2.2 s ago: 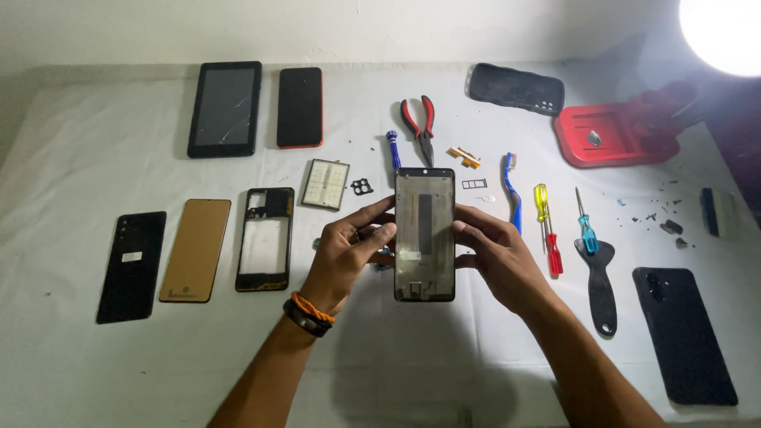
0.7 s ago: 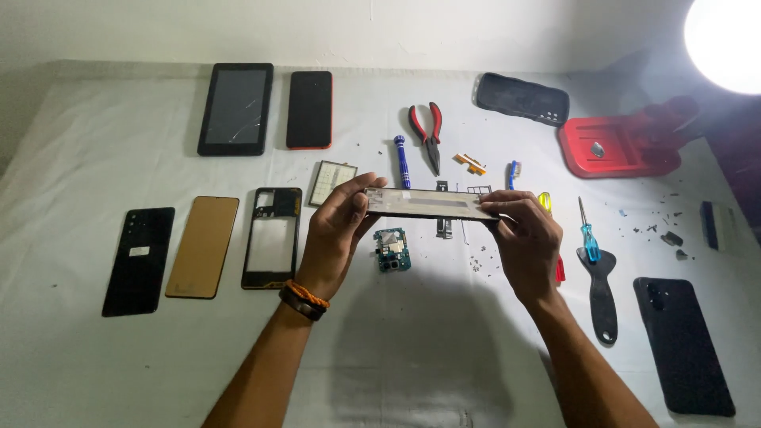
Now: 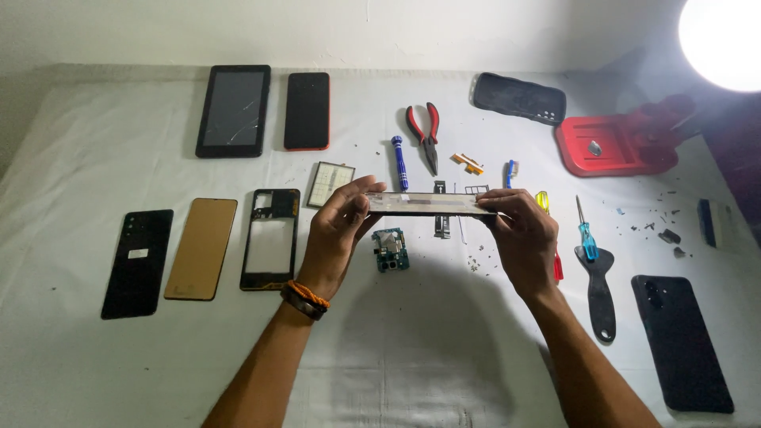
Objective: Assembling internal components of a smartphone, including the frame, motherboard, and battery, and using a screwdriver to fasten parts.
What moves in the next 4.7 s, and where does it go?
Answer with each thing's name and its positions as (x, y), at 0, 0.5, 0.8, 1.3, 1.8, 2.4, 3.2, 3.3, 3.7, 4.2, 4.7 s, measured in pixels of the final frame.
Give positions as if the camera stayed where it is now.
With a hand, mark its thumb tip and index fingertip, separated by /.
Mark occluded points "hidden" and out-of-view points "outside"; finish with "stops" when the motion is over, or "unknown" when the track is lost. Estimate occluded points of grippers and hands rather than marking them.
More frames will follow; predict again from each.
metal phone chassis: (428, 203) (460, 235) (408, 170) (429, 180) (426, 185) (450, 205) (456, 215) (456, 215) (429, 200) (436, 191) (444, 188)
left hand: (365, 200)/(370, 176) (471, 301)/(451, 248) (420, 243)/(402, 199) (408, 233)/(400, 200) (394, 219)/(400, 199) (417, 233)/(424, 223) (425, 240)/(427, 230) (424, 239)/(426, 229) (416, 232)/(415, 220) (431, 246)/(434, 219) (444, 263)/(441, 218)
right hand: (479, 213)/(481, 201) (471, 203)/(473, 164) (435, 240)/(418, 213) (448, 216)/(439, 200) (450, 216)/(437, 201) (500, 208)/(459, 230) (516, 210)/(491, 261) (503, 206)/(465, 232) (425, 249)/(452, 198) (428, 251)/(443, 192) (438, 250)/(442, 187)

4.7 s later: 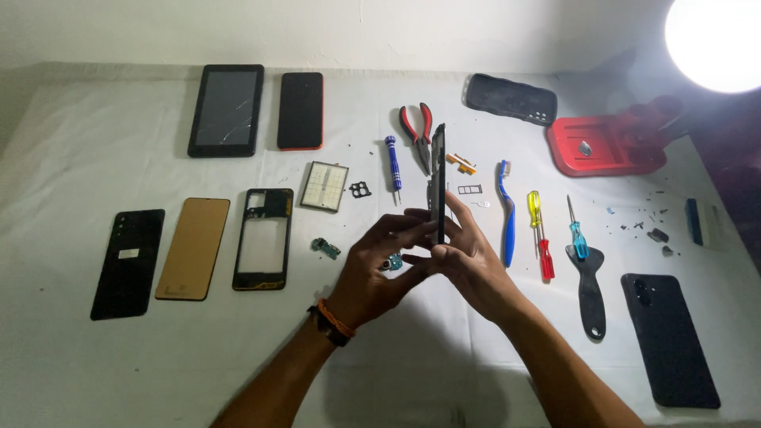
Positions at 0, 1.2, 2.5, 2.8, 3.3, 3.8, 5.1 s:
metal phone chassis: (439, 188) (382, 261) (400, 214) (404, 215) (405, 216) (465, 186) (406, 314)
left hand: (438, 262)/(435, 217) (378, 201)/(376, 189) (385, 220)/(362, 171) (378, 212)/(363, 180) (379, 212)/(369, 177) (396, 249)/(396, 198) (372, 247)/(370, 198)
right hand: (432, 249)/(436, 187) (384, 317)/(369, 253) (414, 262)/(391, 230) (438, 236)/(411, 227) (433, 231)/(411, 220) (495, 207)/(479, 188) (427, 315)/(416, 292)

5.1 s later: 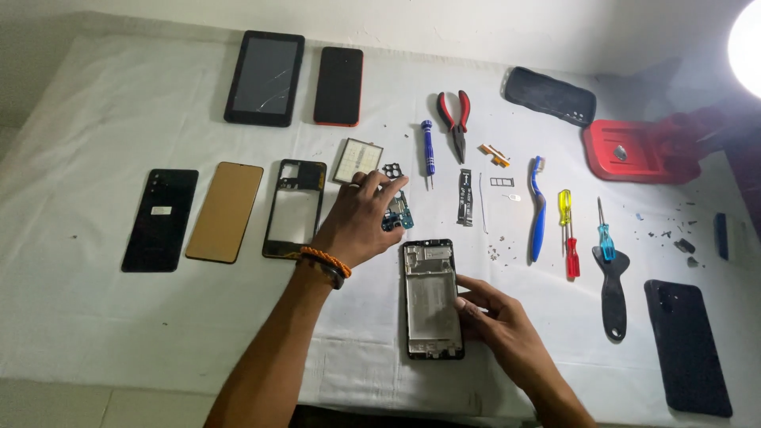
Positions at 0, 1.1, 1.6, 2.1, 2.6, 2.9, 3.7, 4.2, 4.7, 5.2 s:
blue-green motherboard: (397, 212) (399, 211) (430, 206) (455, 210) (464, 215) (467, 206) (460, 219) (457, 221) (448, 234) (445, 241)
left hand: (401, 230)/(404, 181) (408, 230)/(408, 179) (435, 234)/(432, 170) (416, 239)/(431, 202) (413, 246)/(427, 210) (414, 224)/(433, 188) (434, 236)/(443, 205) (417, 254)/(420, 212) (413, 264)/(411, 230) (414, 272)/(408, 236)
right hand: (457, 299)/(443, 278) (458, 302)/(460, 282) (437, 218)/(435, 203) (458, 222)/(451, 209) (457, 224)/(451, 218) (453, 231)/(449, 222) (451, 230)/(448, 223) (455, 232)/(456, 227) (457, 241)/(456, 239) (456, 248)/(456, 246)

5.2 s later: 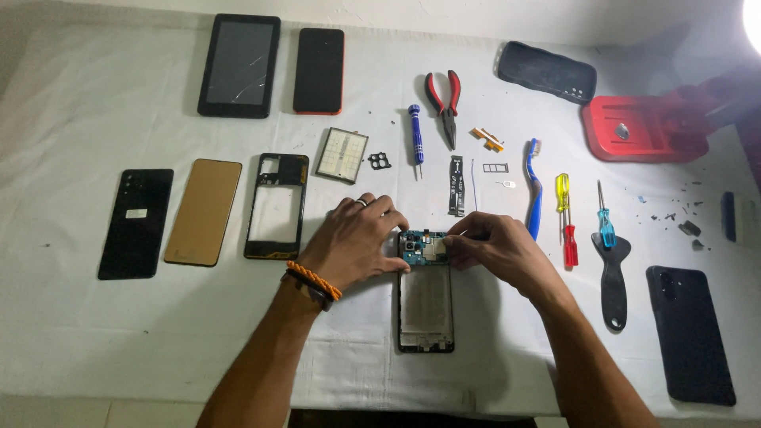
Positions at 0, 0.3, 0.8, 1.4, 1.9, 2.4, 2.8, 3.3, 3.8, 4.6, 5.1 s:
left hand: (405, 267)/(399, 229) (406, 268)/(399, 230) (408, 267)/(401, 234) (403, 260)/(402, 230) (400, 256)/(403, 232) (404, 253)/(403, 232) (403, 253)/(404, 233) (406, 253)/(407, 233) (406, 250)/(407, 231) (362, 184)/(356, 164) (376, 168)/(374, 157)
right hand: (447, 241)/(448, 239) (446, 242)/(447, 238) (442, 245)/(445, 236) (443, 239)/(437, 226) (440, 241)/(425, 233) (441, 249)/(444, 238) (444, 248)/(444, 241) (443, 248)/(446, 243) (447, 243)/(453, 239) (485, 199)/(483, 194) (487, 198)/(484, 193)

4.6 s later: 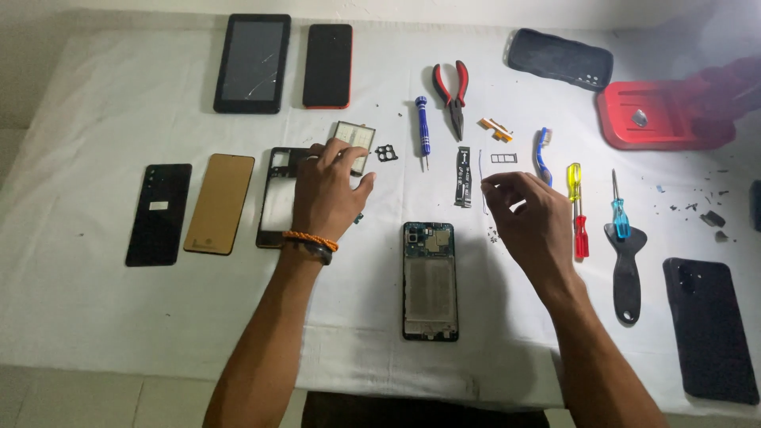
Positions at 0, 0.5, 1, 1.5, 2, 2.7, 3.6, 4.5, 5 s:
small black camera bracket: (385, 153) (389, 152) (407, 168) (431, 191) (422, 221) (415, 228) stops
left hand: (369, 173)/(363, 154) (384, 158)/(382, 147) (386, 147)/(379, 151) (422, 189)/(433, 185) (412, 243)/(419, 207) (408, 241)/(404, 226) stops
right hand: (490, 186)/(488, 181) (491, 184)/(489, 180) (489, 184)/(488, 181) (456, 194)/(451, 190) (425, 220)/(427, 206) (421, 230)/(419, 217) (426, 236)/(426, 215) (424, 235)/(423, 220) (427, 237)/(425, 224)

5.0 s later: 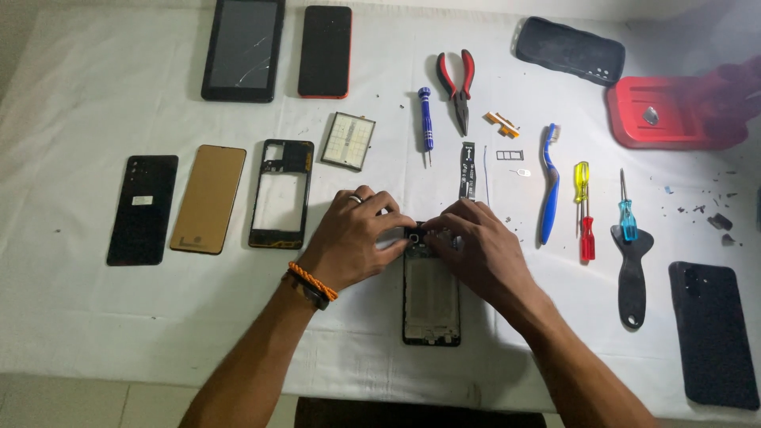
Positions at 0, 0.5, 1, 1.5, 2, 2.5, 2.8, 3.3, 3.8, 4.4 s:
yellow screwdriver: (581, 183) (581, 183) (581, 183) (581, 183) (581, 183) (581, 183) (581, 183) (584, 172) (593, 170) (656, 142)
left hand: (405, 243)/(409, 227) (405, 241)/(411, 227) (411, 242)/(412, 228) (410, 241)/(415, 227) (410, 242)/(414, 228) (410, 242)/(415, 227) (410, 239)/(415, 225) (410, 238)/(415, 227) (409, 248)/(415, 221) (413, 346)/(435, 221)
right hand: (430, 241)/(428, 227) (430, 243)/(429, 229) (459, 212)/(456, 203) (613, 159)/(605, 157) (635, 166)/(624, 158) (715, 169)/(707, 159) (620, 162)/(620, 161) (587, 172)/(598, 170) (598, 172)/(598, 176) (666, 144)/(678, 141)

